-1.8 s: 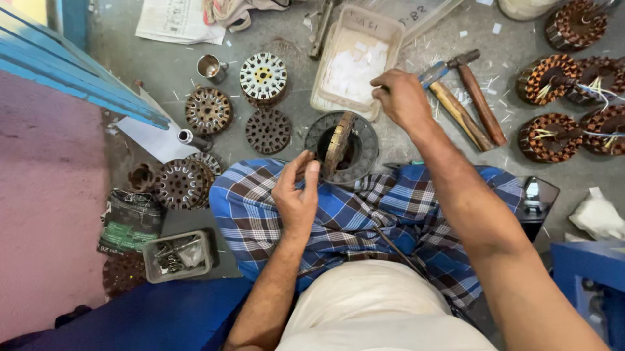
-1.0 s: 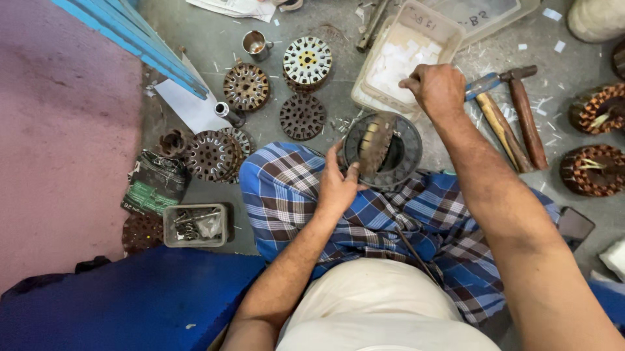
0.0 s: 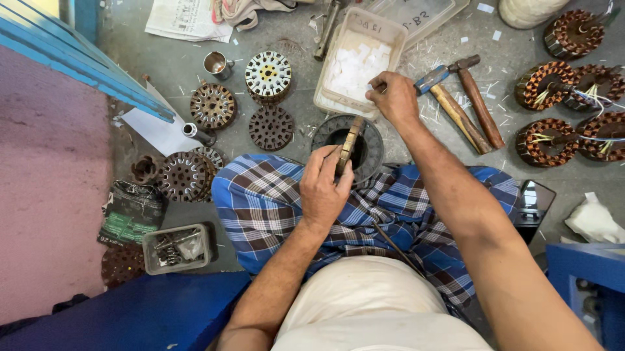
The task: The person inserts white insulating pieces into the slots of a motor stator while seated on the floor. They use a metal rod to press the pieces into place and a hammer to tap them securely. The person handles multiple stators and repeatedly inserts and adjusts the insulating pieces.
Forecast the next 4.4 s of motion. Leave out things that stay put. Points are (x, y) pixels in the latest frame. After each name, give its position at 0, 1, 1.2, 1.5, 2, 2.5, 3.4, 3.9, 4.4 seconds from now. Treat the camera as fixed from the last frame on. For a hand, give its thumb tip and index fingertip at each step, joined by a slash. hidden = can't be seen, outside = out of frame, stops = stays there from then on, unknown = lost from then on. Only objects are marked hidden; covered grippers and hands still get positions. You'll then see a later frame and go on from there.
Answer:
small white insulating piece: (370, 89) (371, 107) (374, 115) (374, 136) (367, 191) (363, 202) (348, 152) (350, 147) (349, 146)
left hand: (350, 164)/(341, 149) (345, 166)/(336, 155) (353, 167)/(335, 152) (356, 174)/(327, 149) (366, 196)/(364, 191) (357, 197)/(349, 195) (347, 164)/(337, 148) (347, 165)/(338, 147) (349, 168)/(339, 143)
right hand: (368, 96)/(373, 86) (374, 110)/(374, 102) (378, 119)/(378, 109) (380, 140)/(381, 131) (374, 192)/(376, 190) (368, 213)/(363, 193) (354, 155)/(352, 146) stops

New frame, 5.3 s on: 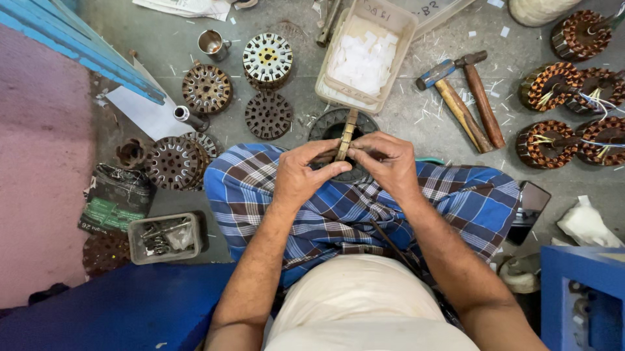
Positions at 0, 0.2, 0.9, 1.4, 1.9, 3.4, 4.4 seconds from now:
black-handled screwdriver (metal rod): (411, 266) (411, 266) (411, 266) (407, 263) (425, 210) (391, 151) (391, 156)
small white insulating piece: (350, 147) (348, 146) (340, 143) (335, 141) stops
left hand: (348, 168)/(339, 141) (350, 171)/(340, 143) (348, 165)/(334, 137) (353, 160)/(341, 150) (357, 155)/(340, 139) (344, 142)/(333, 121) (349, 143)/(341, 123)
right hand: (353, 154)/(353, 146) (355, 153)/(355, 147) (362, 156)/(360, 142) (400, 268)/(408, 258) (419, 228)/(412, 210) (394, 172)/(378, 154) (386, 173)/(374, 154)

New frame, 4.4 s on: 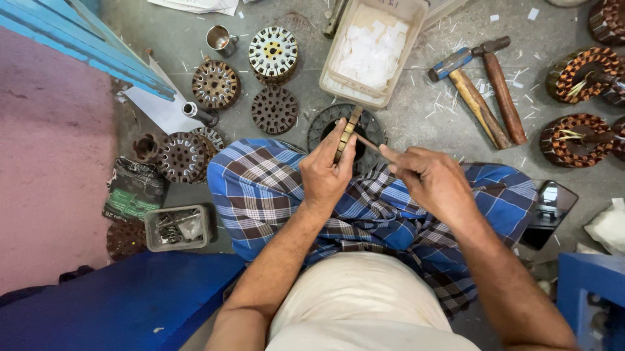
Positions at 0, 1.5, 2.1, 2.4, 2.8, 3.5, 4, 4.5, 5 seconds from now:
black-handled screwdriver (metal rod): (391, 156) (428, 152) stops
small white insulating piece: hidden hidden hidden hidden hidden hidden (375, 197) (380, 211) (369, 166)
left hand: (353, 140)/(344, 119) (348, 165)/(331, 149) (347, 166)/(334, 153) (340, 163)/(330, 148) (321, 154)/(319, 143) (314, 153)/(313, 141) (370, 201)/(368, 190) (376, 208)/(374, 204) (354, 168)/(350, 161)
right hand: (392, 171)/(379, 151) (411, 110)/(413, 110) (372, 77)/(370, 67) (380, 56)/(381, 51) (374, 72)/(373, 64) (378, 48)/(380, 41) (383, 200)/(379, 193) (383, 206)/(384, 202) (374, 173)/(378, 161)

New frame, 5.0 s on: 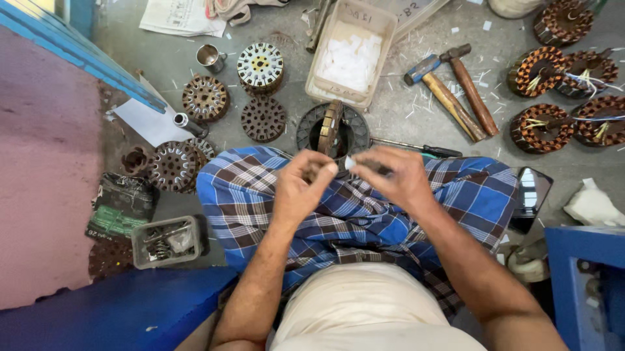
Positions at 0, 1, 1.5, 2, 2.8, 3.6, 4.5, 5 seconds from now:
small white insulating piece: (349, 163) (338, 132) (334, 135) hidden hidden hidden hidden hidden
left hand: (335, 166)/(331, 160) (328, 155)/(317, 133) (326, 151)/(318, 131) (325, 153)/(317, 131) (327, 158)/(316, 145) (315, 150)/(310, 141) (298, 154)/(296, 147) (313, 170)/(313, 165)
right hand: (354, 170)/(356, 158) (340, 138)/(341, 131) (342, 138)/(341, 132) (336, 142)/(335, 134) (378, 138)/(379, 131) (367, 145)/(370, 142) (370, 139)/(372, 139) (368, 141)/(372, 136)

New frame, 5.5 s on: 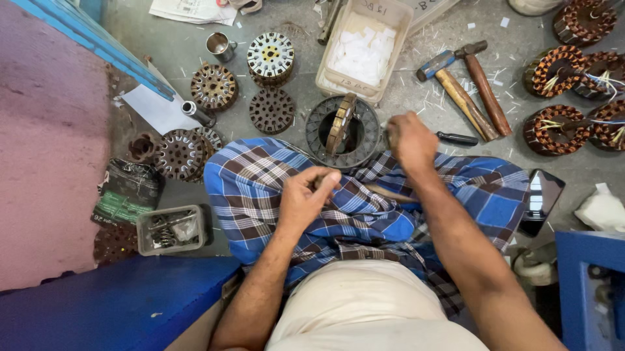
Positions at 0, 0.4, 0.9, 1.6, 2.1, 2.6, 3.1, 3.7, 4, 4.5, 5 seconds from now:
small white insulating piece: hidden (372, 175) (367, 193) (348, 140) (346, 128) (348, 127) (347, 128) hidden hidden hidden hidden
left hand: (337, 174)/(338, 174) (366, 178)/(368, 174) (364, 191)/(363, 187) (337, 152)/(324, 140) (337, 143)/(330, 127) (338, 138)/(332, 120) (338, 140)/(335, 124) (339, 140)/(333, 123) (340, 139)/(333, 122) (342, 140)/(332, 127) (347, 147)/(331, 128)
right hand: (390, 128)/(392, 125) (383, 184)/(379, 173) (372, 190)/(373, 188) (356, 146)/(356, 137) (350, 132)/(352, 123) (356, 131)/(355, 123) (351, 130)/(352, 125) (346, 135)/(349, 128) (349, 135)/(350, 123) (381, 92)/(382, 80) (365, 72)/(367, 68)

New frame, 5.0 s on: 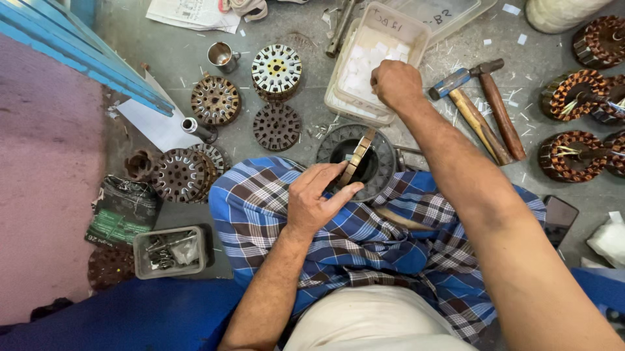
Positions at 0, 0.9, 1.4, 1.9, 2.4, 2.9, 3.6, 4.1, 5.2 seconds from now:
small white insulating piece: hidden hidden (381, 211) (375, 229) (365, 173) (359, 162) (366, 159) hidden hidden
left hand: (361, 186)/(344, 165) (343, 176)/(334, 161) (378, 217)/(376, 208) (374, 227)/(372, 225) (355, 191)/(339, 172) (351, 184)/(346, 162) (355, 177)/(350, 157) (352, 178)/(347, 155) (356, 178)/(344, 161)
right hand: (375, 92)/(377, 87) (385, 79)/(388, 67) (388, 217)/(392, 178) (379, 228)/(380, 220) (371, 179)/(373, 168) (365, 167)/(365, 157) (371, 166)/(370, 159) (364, 165)/(368, 158) (383, 95)/(384, 86)

